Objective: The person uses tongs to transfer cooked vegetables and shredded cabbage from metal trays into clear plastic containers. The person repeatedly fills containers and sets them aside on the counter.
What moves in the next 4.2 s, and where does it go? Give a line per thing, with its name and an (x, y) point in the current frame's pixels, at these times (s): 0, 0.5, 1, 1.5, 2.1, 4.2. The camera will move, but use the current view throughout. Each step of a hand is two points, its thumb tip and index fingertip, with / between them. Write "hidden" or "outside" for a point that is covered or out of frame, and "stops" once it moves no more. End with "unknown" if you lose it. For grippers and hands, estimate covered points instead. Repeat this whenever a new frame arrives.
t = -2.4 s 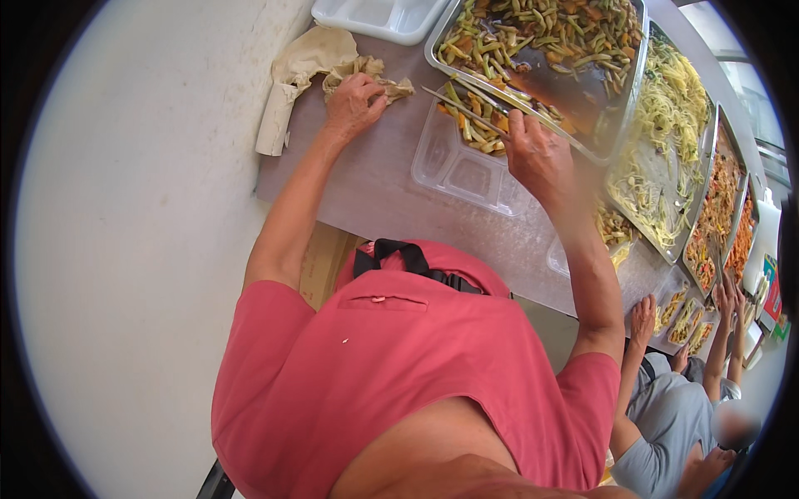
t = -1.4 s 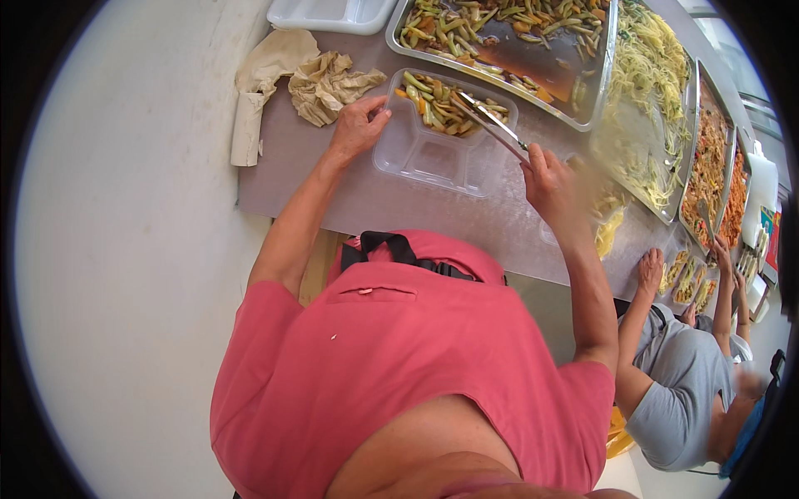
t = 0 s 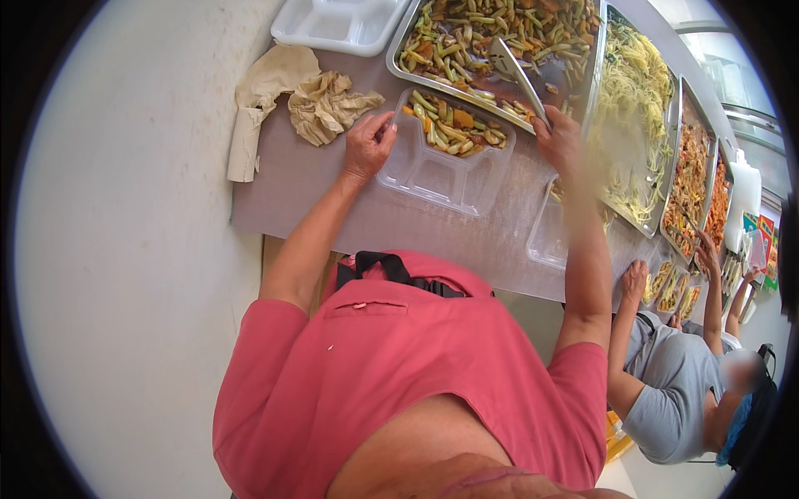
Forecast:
metal tongs: (524, 82) (524, 147) (499, 139) (472, 152) (492, 83) (508, 104)
right hand: (534, 116)/(537, 108) (545, 187)/(556, 183) (518, 179)/(528, 178) (488, 189)/(499, 184) (510, 116)/(523, 116) (512, 163)/(531, 159)

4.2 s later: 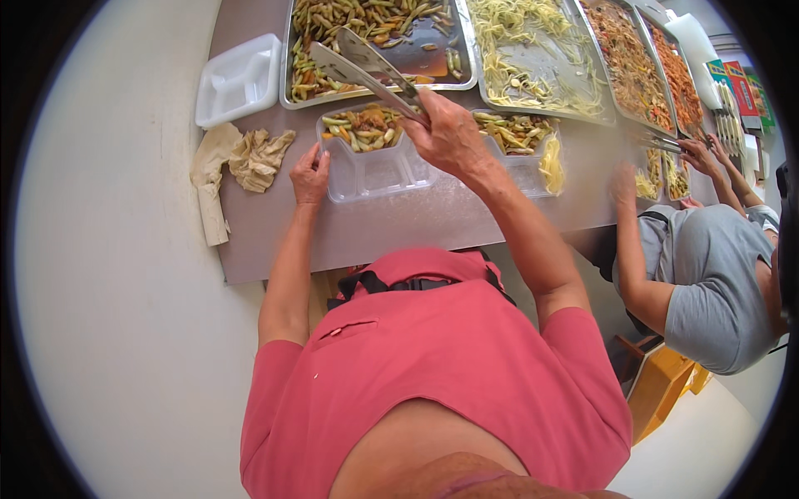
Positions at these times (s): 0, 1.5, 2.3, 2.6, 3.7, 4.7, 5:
metal tongs: (372, 77) (551, 30) (535, 76) (523, 63) (539, 100) (513, 178) (506, 185)
portion of shredded cabbage: hidden hidden (505, 55) (500, 43) (516, 73) (490, 162) (488, 164)
left hand: (326, 151)/(319, 142) (374, 158)/(365, 154) (392, 152)/(385, 147) (395, 152)/(388, 146) (398, 152)/(381, 134) stops
right hand: (405, 123)/(422, 111) (559, 52)/(563, 52) (544, 108)/(555, 100) (539, 88)/(546, 88) (541, 135)/(542, 136) (522, 217)/(532, 209) (515, 221)/(525, 211)

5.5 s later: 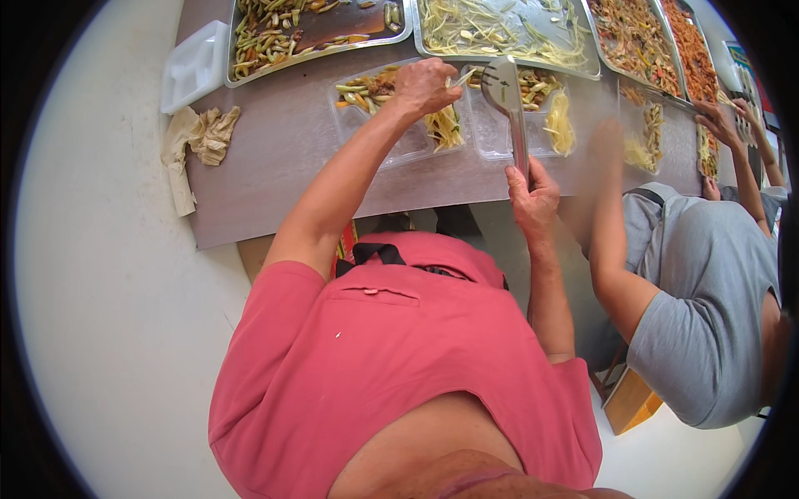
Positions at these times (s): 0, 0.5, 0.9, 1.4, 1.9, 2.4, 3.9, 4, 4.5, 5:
metal tongs: (514, 119) (533, 108) (517, 122) (465, 128) (462, 119) (523, 11) (450, 33) (436, 33) (424, 43) (446, 48)
clear plastic compartment container: (397, 115) (397, 115) (397, 115) (397, 115) (417, 117) (497, 104) (475, 111) stops
crumpled brown paper towel: (213, 135) (213, 135) (213, 135) (213, 135) (213, 135) (213, 135) (213, 135) (215, 135) (192, 152) (189, 153)
portion of shredded cabbage: (443, 122) (443, 122) (442, 115) (435, 114) (456, 126) (530, 119) stops
left hand: (457, 89)/(448, 77) (456, 88)/(454, 80) (429, 118)/(438, 110) (345, 120)/(334, 108) (363, 129)/(352, 112) (390, 105)/(373, 92) (247, 127)/(225, 123) (231, 138)/(215, 136) (200, 163)/(193, 151) (219, 132)/(212, 127)
right hand: (507, 168)/(513, 158) (522, 159)/(527, 147) (511, 168)/(516, 155) (477, 167)/(486, 167) (477, 159)/(488, 153) (522, 53)/(532, 49) (449, 72)/(460, 67) (432, 76)/(445, 69) (418, 85)/(434, 81) (432, 90)/(449, 86)

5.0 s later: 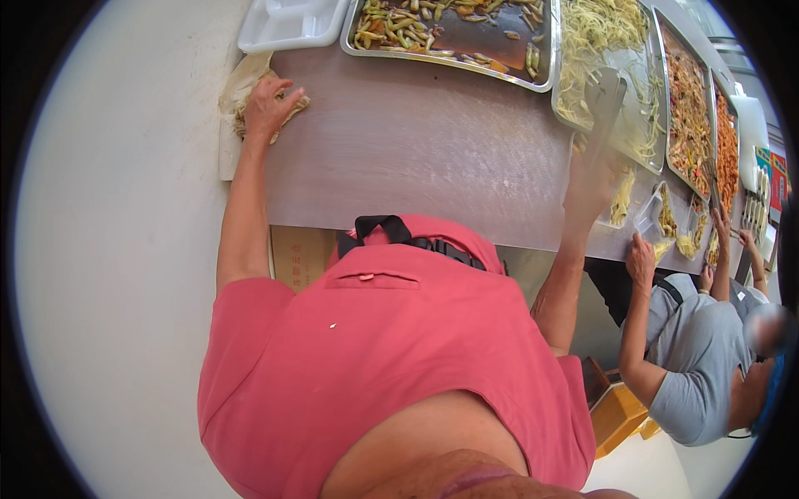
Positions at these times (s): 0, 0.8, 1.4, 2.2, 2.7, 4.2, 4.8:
metal tongs: (599, 122) (621, 152) (612, 124) (620, 150) (577, 132) (465, 18) (458, 75)
clear plastic compartment container: hidden hidden hidden (293, 12) (292, 7) (407, 109) (414, 112)
crumpled brown paper towel: (266, 110) (407, 92) (453, 113) (266, 141) stops
left hand: (296, 91)/(286, 82) (436, 92)/(435, 84) (467, 125)/(475, 117) (331, 32)/(329, 17) (303, 14)/outside (351, 100)/(348, 104) (361, 88)/(357, 96)
right hand: (574, 153)/(587, 155) (595, 188)/(610, 184) (594, 167)/(611, 154) (593, 177)/(601, 171) (555, 166)/(559, 163) (469, 33)/(477, 48) (500, 91)/(500, 77)

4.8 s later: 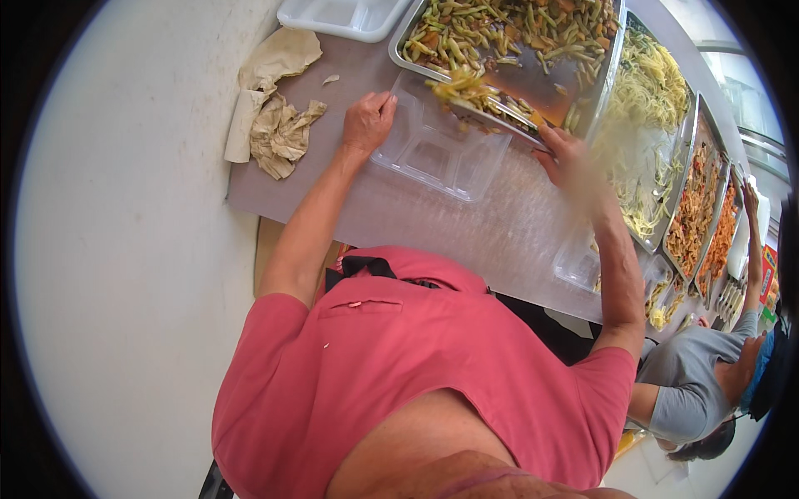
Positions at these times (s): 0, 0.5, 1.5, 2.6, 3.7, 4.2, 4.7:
metal tongs: (502, 119) (497, 121) (507, 35) (467, 114) (477, 134) (474, 125) (461, 73)
left hand: (394, 98)/(387, 104) (396, 97)/(391, 100) (391, 105)/(389, 95) (400, 111)/(399, 97) (400, 110)/(399, 97) (404, 107)/(400, 82) (404, 107)/(401, 89)
right hand: (539, 149)/(543, 135) (538, 160)/(543, 139) (514, 67)/(531, 66) (504, 148)/(517, 135) (505, 176)/(515, 166) (498, 169)/(509, 156) (503, 100)/(508, 89)

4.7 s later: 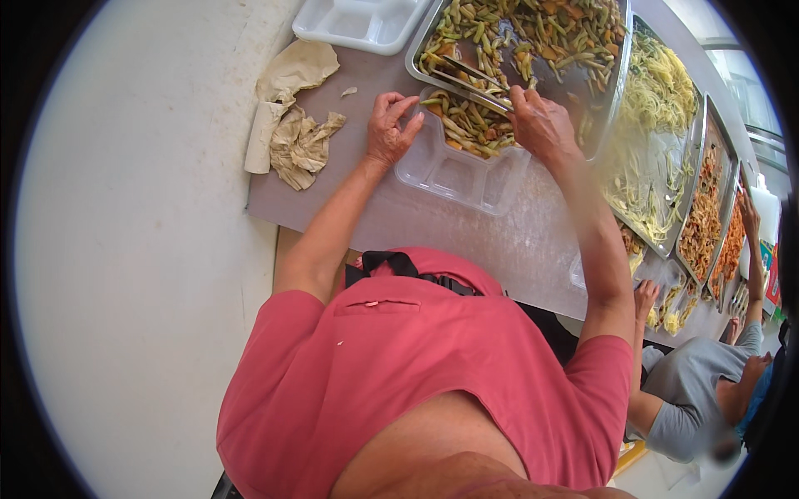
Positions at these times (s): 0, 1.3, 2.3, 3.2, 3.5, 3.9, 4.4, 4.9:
metal tongs: (474, 85) (483, 124) (557, 174) (650, 137) (645, 117) (633, 171) (637, 177) (635, 182)
clear plastic compartment container: (464, 151) (461, 151) (470, 148) (520, 186) (520, 186) (520, 186) (524, 187) (532, 189)
left hand: (421, 119)/(417, 102) (423, 116)/(421, 100) (416, 135)/(414, 105) (459, 151)/(442, 131) (456, 149)/(436, 130) (453, 145)/(436, 128) (471, 156)/(462, 158) (484, 160)/(473, 164)
right hand: (516, 110)/(521, 100) (506, 162)/(518, 158) (559, 220)/(571, 225) (643, 168)/(653, 167) (646, 148)/(652, 146) (635, 197)/(634, 197) (634, 206)/(633, 209) (627, 213)/(629, 216)

